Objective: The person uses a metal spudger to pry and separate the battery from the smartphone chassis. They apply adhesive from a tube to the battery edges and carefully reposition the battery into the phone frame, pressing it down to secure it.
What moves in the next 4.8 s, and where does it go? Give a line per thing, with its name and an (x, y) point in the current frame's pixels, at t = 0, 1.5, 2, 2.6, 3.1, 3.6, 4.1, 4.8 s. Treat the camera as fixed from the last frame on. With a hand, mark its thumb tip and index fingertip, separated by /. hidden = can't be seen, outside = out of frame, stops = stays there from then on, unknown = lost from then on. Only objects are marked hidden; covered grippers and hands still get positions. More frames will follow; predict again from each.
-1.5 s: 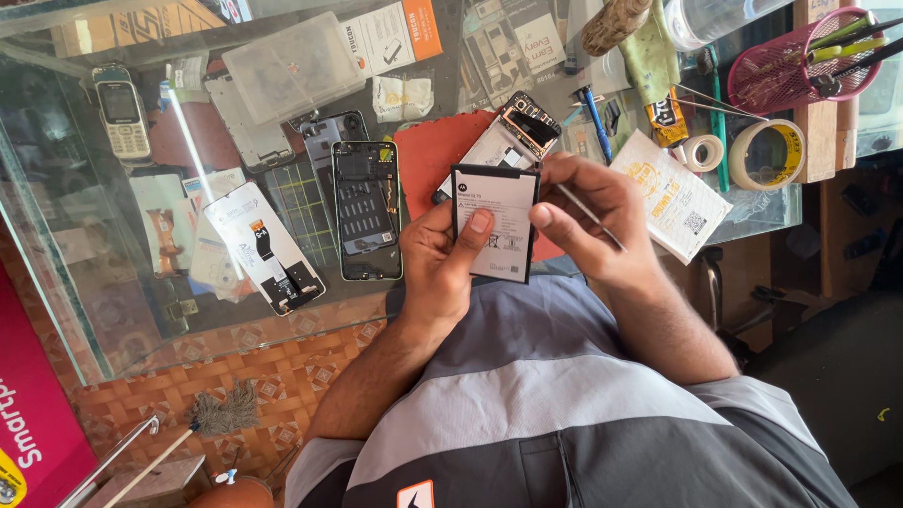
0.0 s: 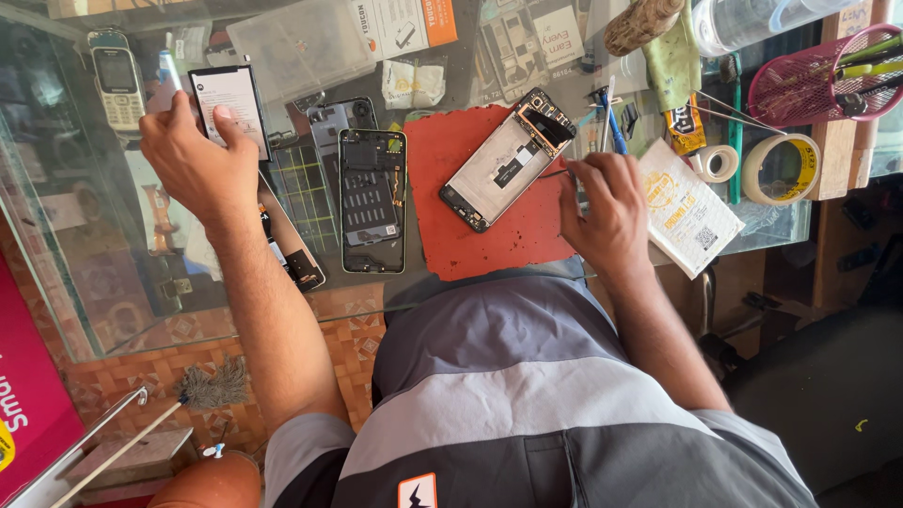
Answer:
opened smartphone chassis with screen and circuit board: (506, 159) (503, 181) (482, 180) (456, 170) (471, 174) (488, 174) (448, 167) (429, 168)
thin metal spudger: (581, 168) hidden (603, 138) stops
left hand: (219, 122)/(181, 99) (451, 152)/(531, 146) (414, 140)/(517, 138) (378, 133)/(501, 129) (395, 133)/(514, 132) (418, 150)/(514, 132) (370, 143)/(484, 121) (351, 149)/(450, 113)
right hand: (564, 175)/(570, 160) (535, 166)/(548, 167) (532, 203)/(527, 194) (534, 242)/(536, 244) (544, 234)/(561, 190) (493, 267)/(482, 189) (512, 267)/(498, 206) (558, 211)/(548, 200)

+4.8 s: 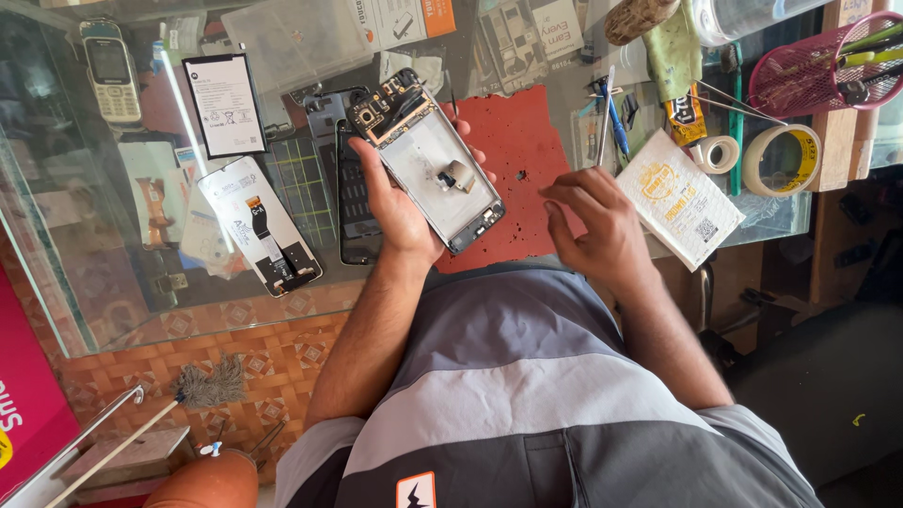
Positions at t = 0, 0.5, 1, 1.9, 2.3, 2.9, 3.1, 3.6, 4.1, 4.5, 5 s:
opened smartphone chassis with screen and circuit board: (426, 161) (452, 165) (462, 168) (477, 178) (475, 169) (475, 173) (467, 169) (474, 176) (475, 180) (474, 181) (465, 183)
left hand: (346, 143)/(446, 106) (378, 136)/(472, 121) (398, 132)/(484, 130) (417, 132)/(509, 137) (510, 184)/(458, 130) (522, 176)/(439, 124) (514, 169)/(436, 129) (521, 165)/(444, 135) (520, 168)/(443, 137) (523, 168)/(441, 132) (514, 171)/(433, 135)
right hand: (555, 206)/(545, 194) (511, 231)/(501, 218) (504, 244)/(499, 224) (504, 240)/(506, 229) (541, 207)/(543, 182) (572, 160)/(569, 140) (628, 120)/(634, 107) (606, 106)/(617, 99) (615, 99)/(622, 97) (613, 110)/(623, 100) (648, 88)/(656, 85)

